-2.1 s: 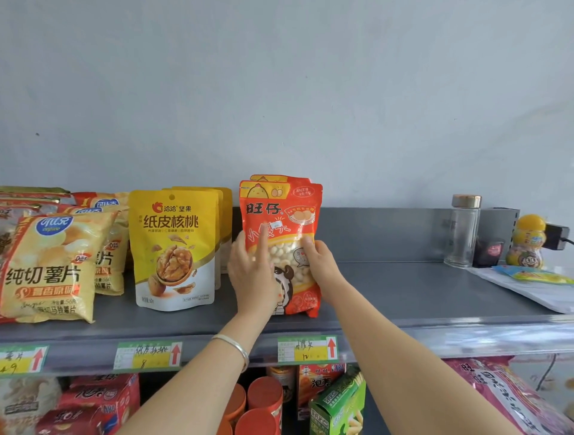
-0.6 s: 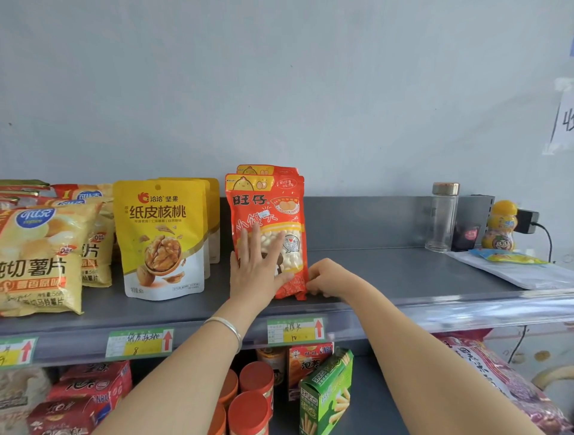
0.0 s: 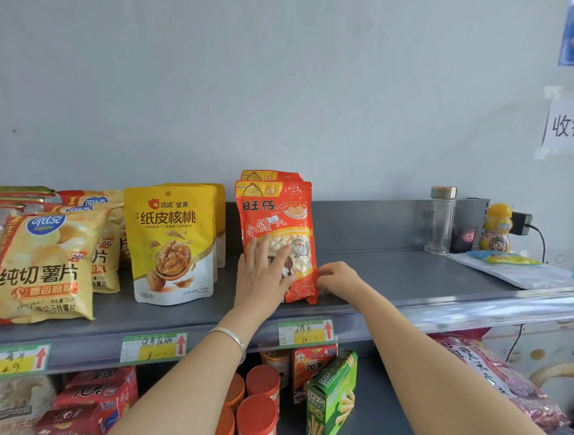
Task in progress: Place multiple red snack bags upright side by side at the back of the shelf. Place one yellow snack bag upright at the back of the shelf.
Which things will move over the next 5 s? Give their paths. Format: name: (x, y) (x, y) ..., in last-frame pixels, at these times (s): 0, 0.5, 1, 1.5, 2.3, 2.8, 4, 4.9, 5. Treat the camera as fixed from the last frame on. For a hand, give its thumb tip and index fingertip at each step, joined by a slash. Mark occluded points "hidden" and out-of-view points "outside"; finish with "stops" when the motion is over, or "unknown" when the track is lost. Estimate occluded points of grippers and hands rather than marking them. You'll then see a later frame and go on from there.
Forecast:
yellow potato chip bag: (106, 249) (106, 249) (106, 249) (106, 249) (106, 249) (106, 249) (93, 213) (103, 216) (103, 216)
left hand: (293, 273)/(288, 242) (282, 278)/(282, 255) (218, 288)/(220, 266) (87, 338)/(95, 309) outside (28, 204)/(25, 196) (51, 183)/(74, 200) (40, 226)/(37, 205) (42, 240)/(33, 217)
right hand: (319, 282)/(312, 280) (314, 254)/(310, 250) (248, 259)/(245, 255) (150, 300)/(150, 293) (45, 245)/(58, 241) (66, 199)/(71, 194) (68, 210)/(90, 203) (40, 217)/(57, 207) (40, 231)/(53, 212)

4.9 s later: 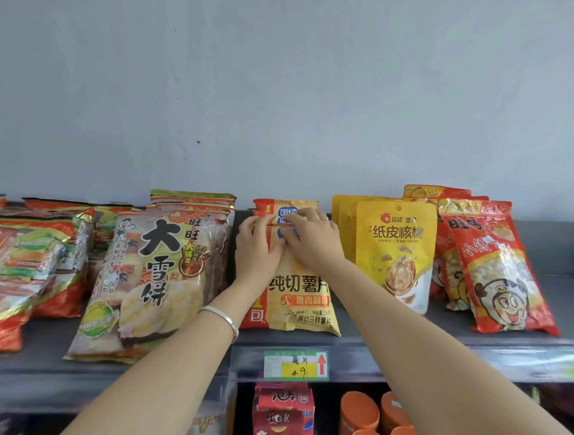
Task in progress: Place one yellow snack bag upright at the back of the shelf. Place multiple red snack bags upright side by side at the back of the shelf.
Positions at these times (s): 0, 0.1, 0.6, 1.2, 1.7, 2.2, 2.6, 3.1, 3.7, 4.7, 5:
red rice cracker bag: (108, 220) (108, 220) (108, 220) (108, 220) (108, 220) (108, 220) (108, 220) (37, 205) (57, 205) (51, 204) (18, 200)
left hand: (280, 234)/(272, 215) (285, 249)/(271, 225) (295, 289)/(270, 254) (171, 296)/(177, 279) outside outside outside (3, 197)/(15, 201) (25, 191)/(29, 202) (36, 193)/(44, 186) (27, 203)/(35, 192)
right hand: (283, 226)/(284, 216) (288, 240)/(287, 222) (299, 272)/(298, 244) (189, 280)/(187, 265) outside outside (9, 206)/(11, 199) (35, 208)/(44, 211) (62, 190)/(71, 199) (67, 198)/(78, 190) (39, 199)/(53, 196)

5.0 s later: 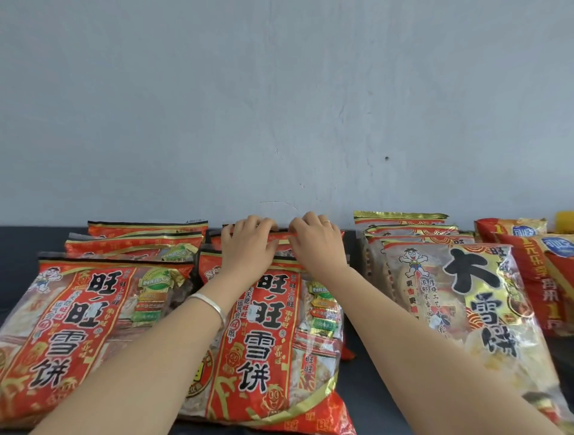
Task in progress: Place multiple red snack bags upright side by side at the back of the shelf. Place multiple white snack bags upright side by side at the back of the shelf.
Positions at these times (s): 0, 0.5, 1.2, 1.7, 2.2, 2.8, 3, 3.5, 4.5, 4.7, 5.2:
red rice cracker bag: (265, 336) (271, 336) (290, 336) (284, 328) stops
red rice cracker bag: (282, 232) (282, 232) (282, 232) (282, 232) (282, 232) (284, 228) (287, 227) (293, 227) stops
white rice cracker bag: (471, 318) (471, 318) (471, 318) (471, 318) (471, 318) (471, 318) (471, 318) (471, 318) (470, 328) (461, 327) (474, 329)
left hand: (278, 233)/(275, 221) (272, 304)/(235, 276) (313, 323)/(269, 286) (276, 283)/(260, 248) (261, 214)/(266, 211) (278, 217)/(273, 225) (279, 216)/(275, 223) (287, 204)/(289, 207) (451, 277)/(392, 238) (450, 300)/(378, 282) (463, 308)/(411, 290)
right hand: (291, 229)/(291, 224) (303, 285)/(341, 259) (326, 291)/(347, 267) (300, 250)/(304, 231) (299, 221)/(291, 219) (316, 225)/(312, 225) (323, 218)/(314, 220) (316, 207)/(309, 206) (474, 269)/(487, 232) (476, 288)/(520, 266) (490, 284)/(517, 279)

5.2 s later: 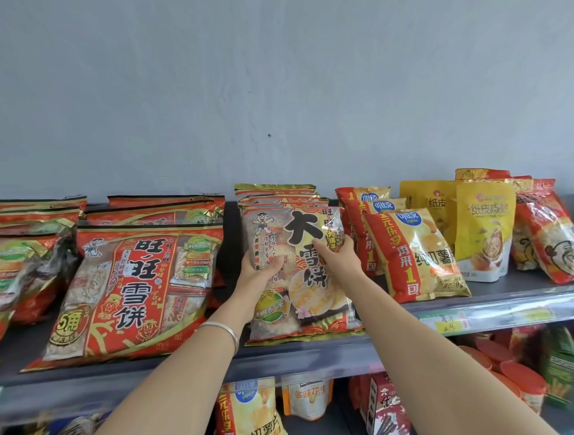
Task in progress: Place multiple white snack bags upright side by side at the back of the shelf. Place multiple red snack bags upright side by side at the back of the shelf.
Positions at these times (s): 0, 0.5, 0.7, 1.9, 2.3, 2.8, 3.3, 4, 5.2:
left hand: (286, 256)/(263, 247) (250, 216)/(237, 213) (245, 196)/(242, 199) (239, 169)/(243, 183) (233, 183)/(229, 180) (171, 256)/(151, 231) (164, 282)/(121, 247) (129, 263)/(109, 235) (106, 239)/(73, 222)
right hand: (313, 236)/(345, 233) (303, 214)/(310, 200) (291, 198)/(291, 192) (259, 196)/(263, 186) (237, 205)/(234, 198) (189, 260)/(199, 234) (175, 262)/(199, 229) (157, 252)/(168, 231) (121, 205)/(123, 210)

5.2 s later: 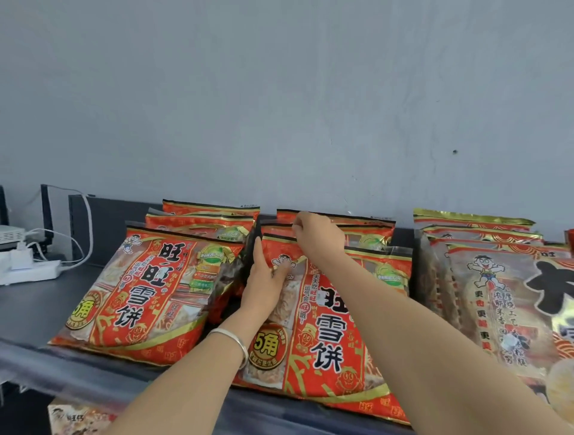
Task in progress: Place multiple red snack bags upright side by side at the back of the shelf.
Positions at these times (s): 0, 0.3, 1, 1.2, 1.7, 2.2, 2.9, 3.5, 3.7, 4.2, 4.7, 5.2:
red rice cracker bag: (327, 323) (333, 311) stops
red rice cracker bag: (345, 222) (345, 222) (330, 220) (333, 222) stops
red rice cracker bag: (148, 294) (148, 294) (148, 294) (148, 294) (148, 294) (148, 294) (148, 294) (148, 294) (148, 294) (162, 297) (150, 287) (150, 287)
red rice cracker bag: (211, 210) (211, 210) (211, 210) (211, 210) (211, 210) (211, 210) (211, 210) (211, 210) (211, 210) (211, 210) (211, 210) (198, 208)
left hand: (288, 256)/(258, 233) (278, 227)/(257, 210) (323, 208)/(327, 204) (326, 207)/(325, 206) (321, 207)/(323, 214) (320, 202)/(323, 206) (294, 250)/(286, 228) (185, 238)/(182, 221) (172, 230)/(173, 218) (176, 238)/(177, 216) (169, 223)/(165, 209) (160, 218)/(161, 226)
right hand: (301, 222)/(298, 227) (327, 222)/(315, 215) (341, 224)/(338, 226) (348, 224)/(346, 227) (369, 217)/(359, 213) (365, 216)/(359, 212) (318, 236)/(314, 232) (210, 230)/(214, 228) (191, 230)/(201, 235) (201, 224)/(210, 235) (207, 212)/(211, 207) (205, 209)/(214, 211)

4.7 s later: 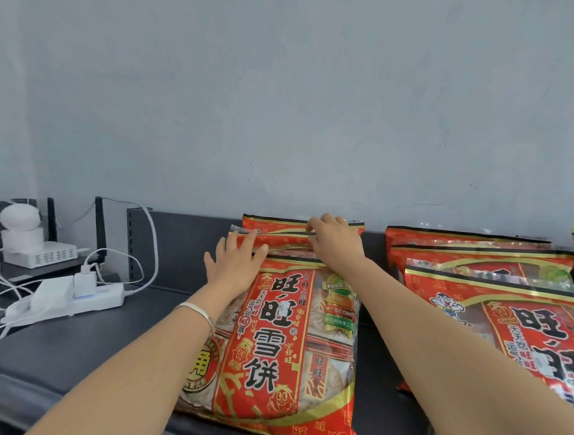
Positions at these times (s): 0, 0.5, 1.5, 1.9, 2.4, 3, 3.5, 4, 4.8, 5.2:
left hand: (265, 245)/(254, 227) (244, 237)/(245, 245) (252, 229)/(249, 234) (255, 230)/(258, 238) (248, 228)/(239, 225) (246, 323)/(226, 292) (262, 389)/(247, 317) (269, 365)/(255, 308) (321, 383)/(322, 325) outside/(406, 374)
right hand: (308, 231)/(307, 224) (300, 226)/(306, 228) (328, 227)/(327, 219) (336, 230)/(334, 219) (316, 228)/(323, 215) (287, 337)/(311, 300) (275, 400)/(290, 315) (272, 390)/(301, 321) (376, 377)/(392, 324) (421, 405)/(479, 348)

